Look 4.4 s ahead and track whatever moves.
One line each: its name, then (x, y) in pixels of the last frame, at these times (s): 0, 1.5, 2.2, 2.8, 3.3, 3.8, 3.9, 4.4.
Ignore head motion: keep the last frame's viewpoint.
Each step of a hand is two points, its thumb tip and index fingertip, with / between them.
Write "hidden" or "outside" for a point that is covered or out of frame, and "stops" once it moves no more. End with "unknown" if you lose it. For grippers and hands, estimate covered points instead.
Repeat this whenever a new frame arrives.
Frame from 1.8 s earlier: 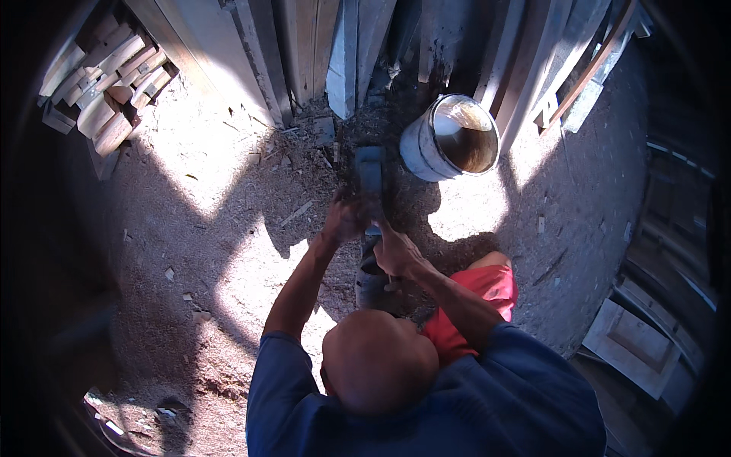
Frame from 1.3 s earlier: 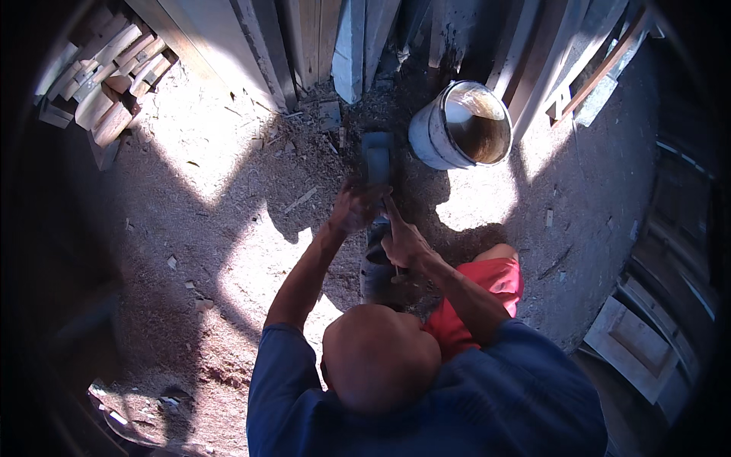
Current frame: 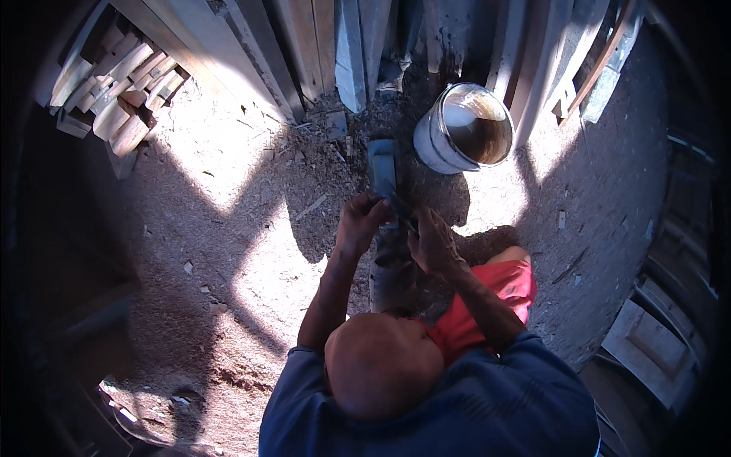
metal wood chisel: (407, 219) (402, 196) (398, 221) (391, 241) (399, 246) (385, 249) stops
left hand: (385, 202)/(389, 199) (389, 201)/(391, 174) (395, 232)/(389, 201) (373, 219)/(369, 205) (345, 222)/(362, 217) (363, 232)/(358, 203) stops
right hand: (412, 234)/(416, 215) (404, 210)/(403, 174) (407, 235)/(400, 199) (398, 257)/(396, 224) (401, 262)/(400, 241) (392, 269)/(384, 269) (391, 268)/(385, 269) (391, 266)/(385, 260)

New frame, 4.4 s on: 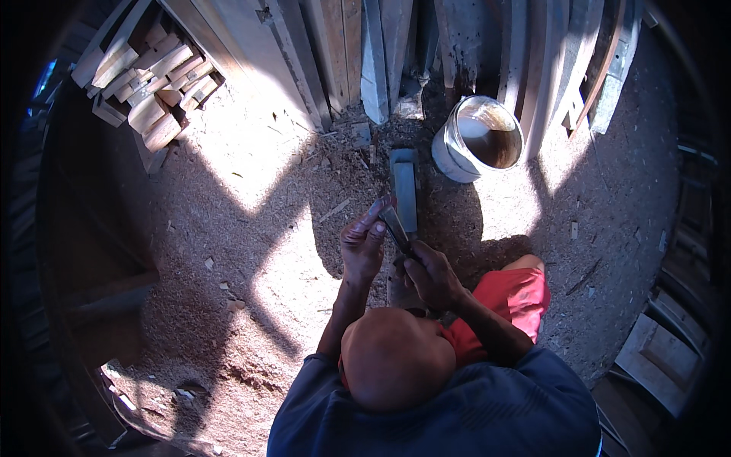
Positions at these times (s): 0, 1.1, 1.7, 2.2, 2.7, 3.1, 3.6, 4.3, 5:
metal wood chisel: (405, 244) (406, 241) (401, 243) (401, 243) (413, 247) (429, 258) (422, 251) (415, 202) (418, 238)
left hand: (381, 226)/(377, 202) (349, 216)/(373, 206) (376, 238)/(374, 201) (378, 237)/(369, 205) (392, 220)/(388, 198) (394, 214)/(388, 200) (416, 235)/(418, 213) (413, 205)/(417, 184) (413, 232)/(419, 212)
right hand: (408, 261)/(403, 257) (405, 255)/(403, 243) (407, 262)/(399, 259) (407, 260)/(400, 260) (423, 272)/(414, 243) (434, 273)/(432, 237) (421, 256)/(429, 218) (417, 231)/(424, 195) (417, 258)/(425, 221)

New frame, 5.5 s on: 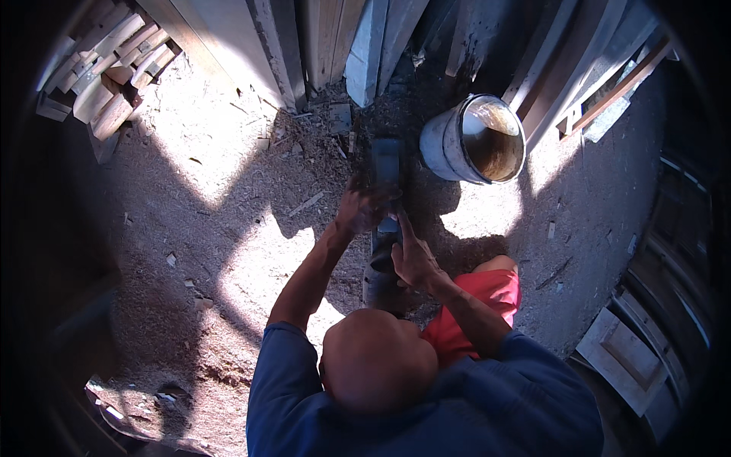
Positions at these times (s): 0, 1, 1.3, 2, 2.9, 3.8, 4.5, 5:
metal wood chisel: (397, 226) (399, 203) (401, 256) (400, 196) (393, 227) (401, 263) (400, 188) (396, 207)
left hand: (394, 216)/(399, 196) (391, 199)/(395, 175) (393, 239)/(397, 217) (392, 191)/(393, 167) (388, 215)/(392, 194) (392, 238)/(398, 220) (393, 182)/(394, 159) (390, 193)/(394, 172)
right hand: (396, 249)/(405, 208) (397, 228)/(404, 194) (400, 269)/(408, 232) (394, 222)/(402, 184) (393, 254)/(399, 216) (396, 271)/(405, 233) (397, 209)/(399, 175) (396, 227)/(401, 189)

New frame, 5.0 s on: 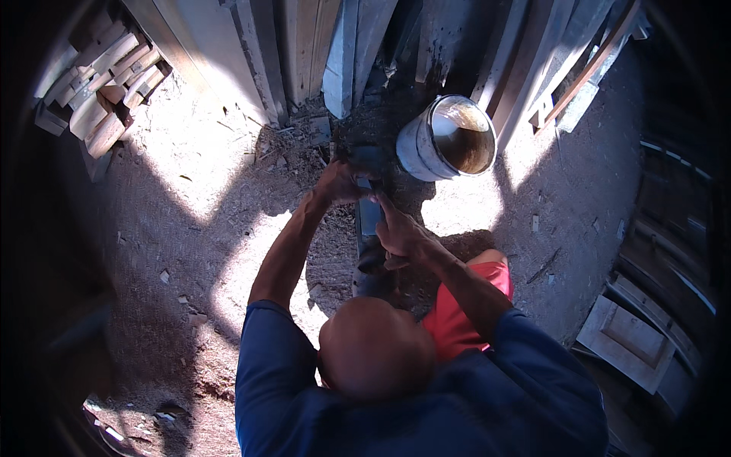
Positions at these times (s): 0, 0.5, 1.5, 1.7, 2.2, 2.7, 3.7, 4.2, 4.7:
metal wood chisel: (379, 210) (380, 187) (388, 225) (386, 226) (391, 228) (386, 205) (382, 243) (384, 252) (388, 251)
left hand: (373, 197)/(376, 178) (372, 189)/(375, 167) (374, 200)/(375, 198) (363, 200)/(368, 199) (346, 186)/(350, 188) (380, 210)/(379, 177) (378, 250)/(375, 218) (330, 243)/(345, 216) (369, 231)/(362, 227)
right hand: (381, 228)/(383, 193) (379, 208)/(378, 180) (390, 236)/(399, 210) (389, 240)/(391, 208) (403, 246)/(396, 213) (388, 217)/(385, 183) (394, 260)/(382, 223) (395, 273)/(390, 238) (396, 268)/(397, 252)

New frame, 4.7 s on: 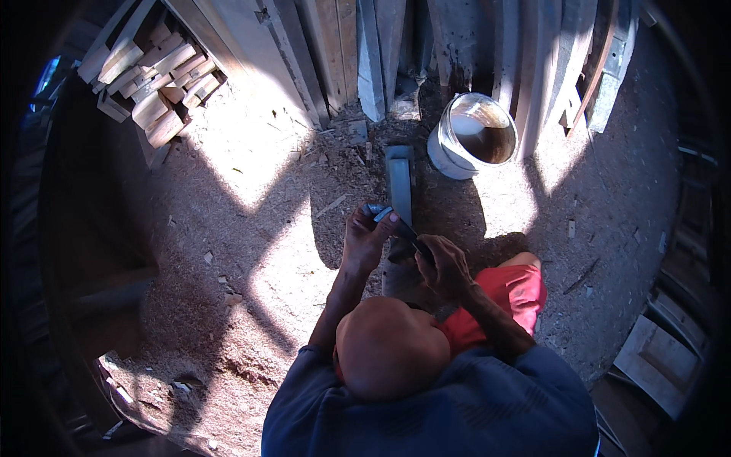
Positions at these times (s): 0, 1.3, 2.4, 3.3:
metal wood chisel: (411, 236) (403, 240) (506, 247) (473, 222)
left hand: (393, 216)/(387, 213) (378, 226)/(380, 198) (466, 140)/(470, 134) (484, 162)/(477, 126)
right hand: (419, 255)/(421, 239) (406, 269)/(404, 255) (497, 256)/(499, 247) (471, 241)/(477, 220)

